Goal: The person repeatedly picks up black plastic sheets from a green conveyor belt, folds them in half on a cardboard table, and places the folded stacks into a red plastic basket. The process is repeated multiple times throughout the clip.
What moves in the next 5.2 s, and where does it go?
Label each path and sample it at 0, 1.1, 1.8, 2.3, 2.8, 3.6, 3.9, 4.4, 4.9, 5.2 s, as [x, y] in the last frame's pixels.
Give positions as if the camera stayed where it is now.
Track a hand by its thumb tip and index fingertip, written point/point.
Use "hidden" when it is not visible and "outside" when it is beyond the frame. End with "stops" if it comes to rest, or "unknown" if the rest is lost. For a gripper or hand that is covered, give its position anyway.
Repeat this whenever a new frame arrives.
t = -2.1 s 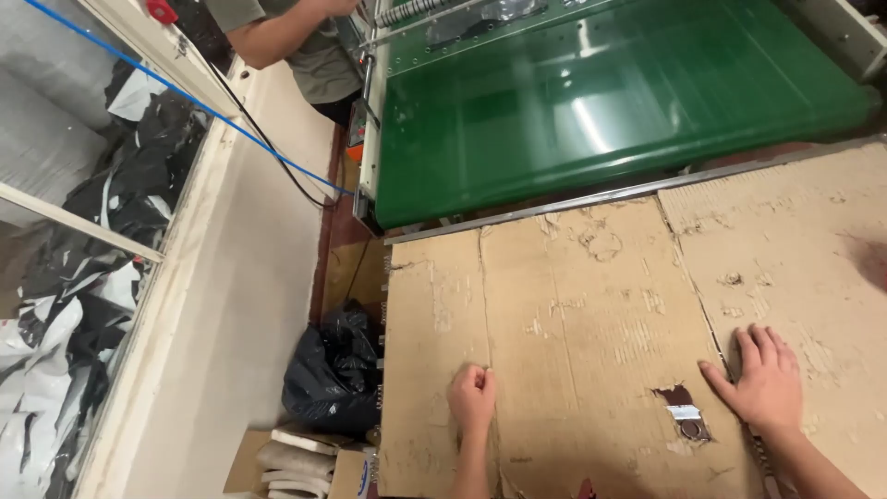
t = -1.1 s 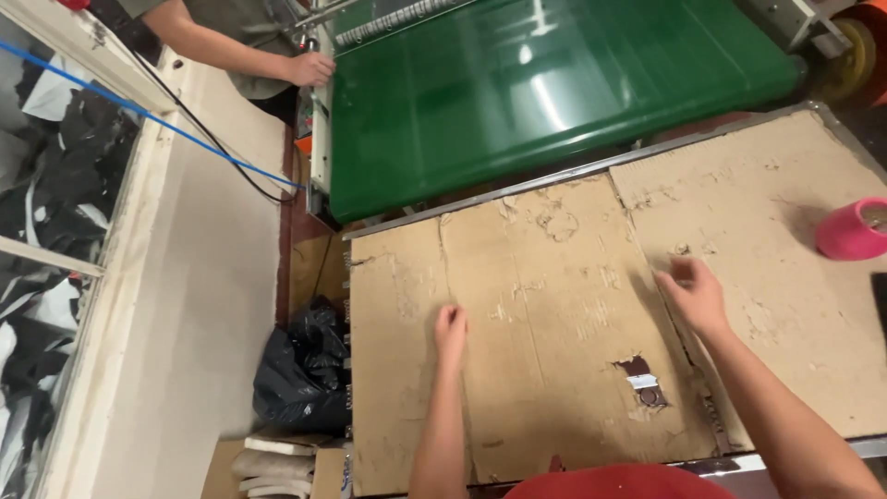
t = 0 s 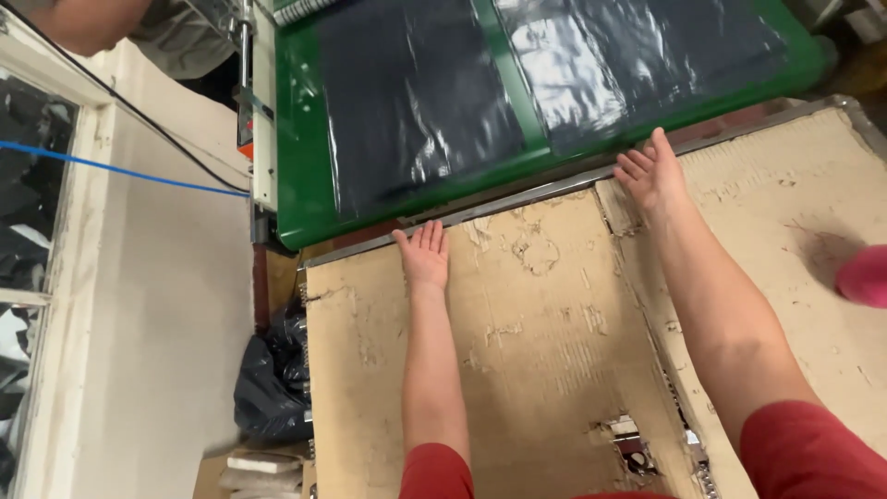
black plastic sheet: [416, 97] [423, 482] [444, 334] [442, 350] [458, 350] [448, 406] [457, 413] [468, 420] [483, 412] [488, 401]
left hand: [392, 228]/[420, 228] outside [350, 454]/[342, 453] [355, 487]/[361, 498] [466, 377]/[444, 346] [350, 382]/[347, 376] [452, 413]/[429, 375] outside [403, 394]/[423, 397] [419, 406]/[411, 416]
right hand: [658, 125]/[648, 150] outside [548, 410]/[556, 407] [558, 367]/[567, 361] [476, 240]/[470, 212] [531, 470]/[532, 439] [412, 434]/[418, 379] outside/[425, 450] [493, 480]/[499, 467] [530, 438]/[525, 446]

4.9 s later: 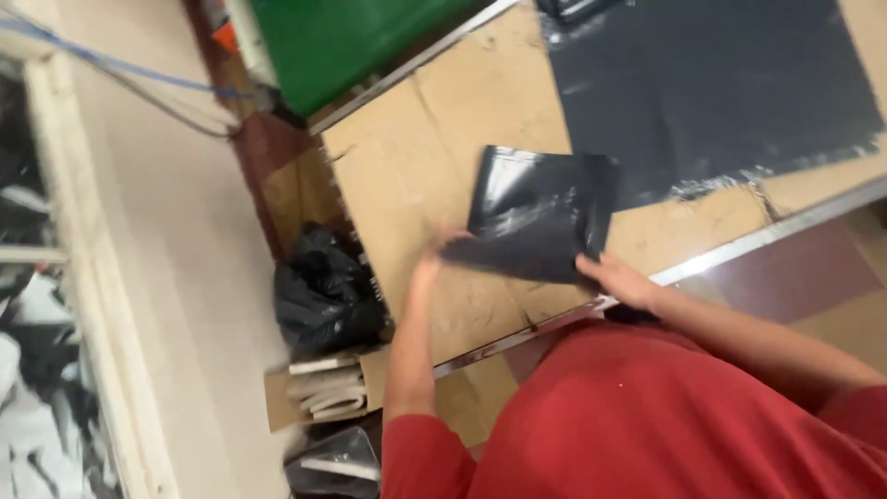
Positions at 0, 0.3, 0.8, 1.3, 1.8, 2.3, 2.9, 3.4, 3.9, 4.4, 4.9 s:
black plastic sheet: [538, 219] [540, 209] [460, 253] [449, 248] stops
black plastic sheet: [707, 83] [707, 83] [703, 87] [697, 52] [710, 184] [665, 89] [646, 127] [657, 158] [675, 161] [692, 164] [740, 171]
left hand: [459, 222]/[475, 229] [478, 223]/[472, 237] [488, 222]/[453, 182] [594, 152]/[620, 131] [734, 300]/[749, 304] outside/[533, 17] [560, 40]/[531, 36] [547, 66]/[611, 77] [561, 113]/[545, 116] [660, 248]/[636, 247] [684, 87]/[674, 111]
right hand: [565, 256]/[564, 258] [590, 218]/[584, 236] [626, 194]/[635, 159] [629, 208]/[630, 202] outside/[879, 248] [819, 15]/[831, 6] outside [803, 2]/outside [876, 145]/[822, 129] [664, 235]/[661, 197] [801, 193]/[782, 196]

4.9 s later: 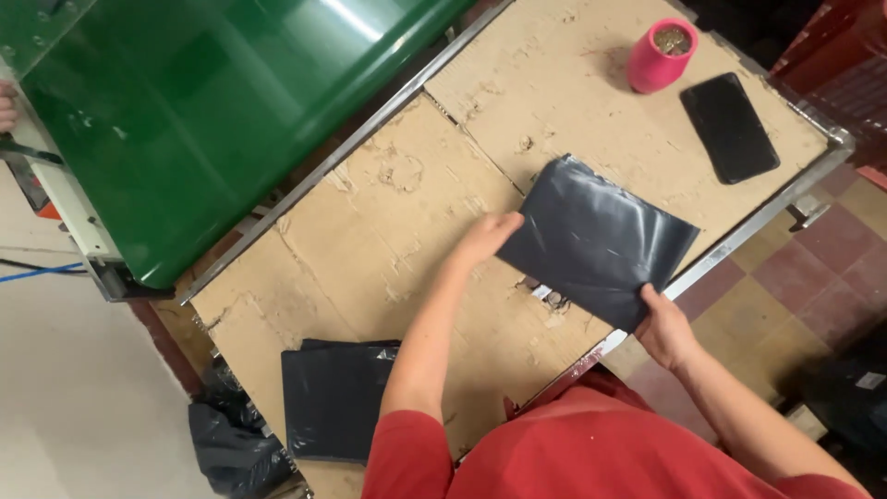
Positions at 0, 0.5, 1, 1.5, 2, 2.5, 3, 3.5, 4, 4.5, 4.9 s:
black plastic sheet: [337, 399] [337, 399] [337, 399] [346, 413] [347, 408] [348, 404] [407, 428] hidden hidden hidden hidden
black plastic sheet: [599, 243] [607, 240] [397, 320] [311, 444] [342, 422] [338, 415] [407, 434] outside outside outside outside
left hand: [520, 213]/[522, 224] [553, 215]/[537, 206] [315, 391]/[295, 404] [275, 420]/[284, 415] [281, 417]/[275, 419] [306, 387]/[278, 374] [380, 408]/[370, 395] [614, 298]/[605, 275] [560, 258]/[548, 254] [571, 269]/[553, 268] [574, 274]/[562, 269]
right hand: [643, 282]/[632, 279] [640, 283]/[631, 281] [443, 309]/[443, 287] [324, 395]/[317, 378] [380, 407]/[386, 389] [387, 493]/[361, 483] [426, 416]/[417, 339] outside outside outside [884, 25]/outside

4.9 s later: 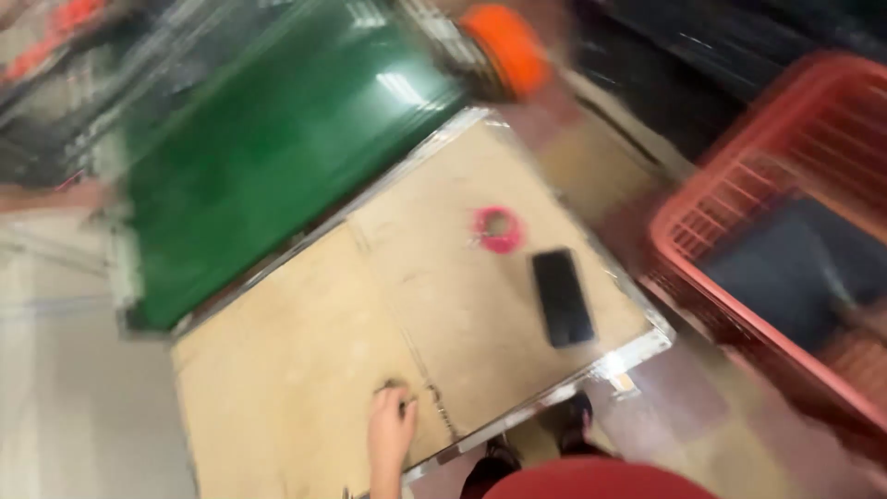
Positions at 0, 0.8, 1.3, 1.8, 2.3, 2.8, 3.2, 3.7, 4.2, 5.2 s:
left hand: [410, 405]/[405, 398] [303, 472]/[299, 469] [252, 487]/[253, 483] [255, 456]/[259, 462] [260, 459]/[262, 463] [264, 455]/[265, 462] [265, 455]/[265, 465] [266, 448]/[268, 453] [245, 340]/[257, 340] [191, 328]/[226, 313]
right hand: [742, 228]/[752, 231] [391, 378]/[394, 360] [351, 392]/[366, 347] [351, 383]/[377, 342] [360, 382]/[383, 344] [362, 381]/[384, 344] [363, 382]/[385, 344] [364, 377]/[386, 343] [369, 259]/[381, 257] [358, 189]/[385, 194]

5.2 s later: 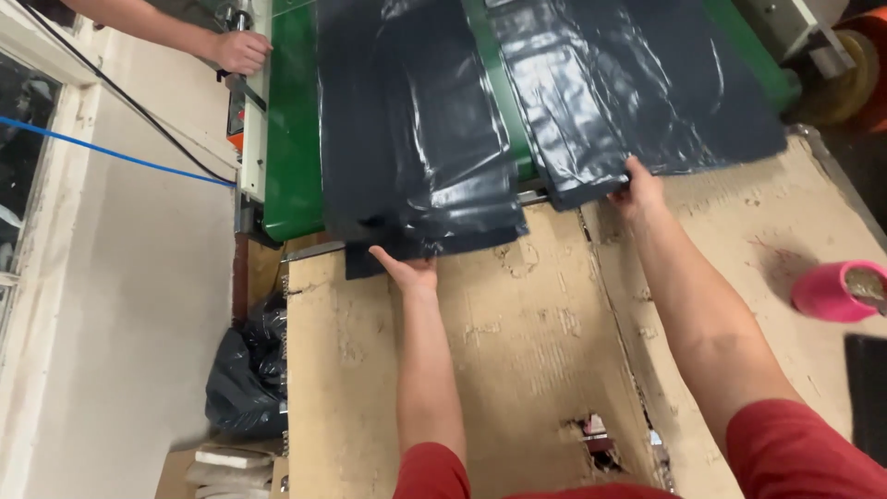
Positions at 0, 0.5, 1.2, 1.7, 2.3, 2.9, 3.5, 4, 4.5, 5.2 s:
black plastic sheet: [413, 125] [400, 299] [446, 349] [456, 363] [457, 354] [457, 408] [465, 418] [485, 425] [401, 443] [363, 435]
black plastic sheet: [631, 83] [642, 228] [642, 228] [642, 228] [642, 228] [642, 228] [642, 228] [642, 228] [642, 228] [642, 241]
left hand: [373, 243]/[401, 238] [354, 461]/[369, 433] [356, 406]/[336, 403] [368, 492]/[357, 498] [474, 378]/[456, 347] [311, 380]/[355, 362] outside [404, 402]/[426, 417] [340, 432]/[330, 428] [509, 307]/[521, 256]
right hand: [630, 151]/[638, 168] [553, 417]/[585, 381] [540, 360]/[555, 347] [569, 420]/[587, 409] [482, 251]/[476, 223] [539, 443]/[534, 440] outside/[421, 489] [535, 461]/[531, 471] [580, 408]/[587, 388] [568, 320]/[576, 320]

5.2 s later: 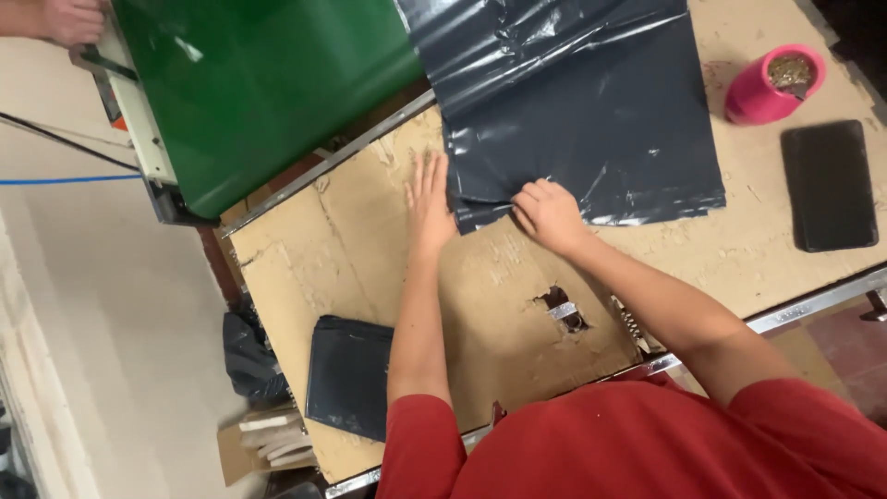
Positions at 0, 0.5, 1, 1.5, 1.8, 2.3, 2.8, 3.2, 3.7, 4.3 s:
black plastic sheet: [571, 100] [575, 191] [580, 276] [537, 185] [532, 183] [536, 175] [555, 224] [561, 225] [621, 245] [658, 219]
left hand: [452, 213]/[448, 157] [543, 344]/[561, 337] [426, 386]/[458, 380] [414, 157]/[407, 168] [415, 150]/[396, 153] [509, 187]/[505, 165] [408, 214]/[442, 208] [511, 342]/[491, 324] [577, 229]/[575, 264] [585, 207]/[560, 194]
right hand: [512, 208]/[519, 206] [621, 329]/[640, 334] [796, 278]/[790, 272] [613, 88]/[631, 88] [581, 78]/[628, 46] [564, 37]/[570, 22] [673, 230]/[669, 230] [634, 275]/[619, 259] [636, 330]/[625, 328] [695, 265]/[697, 265]

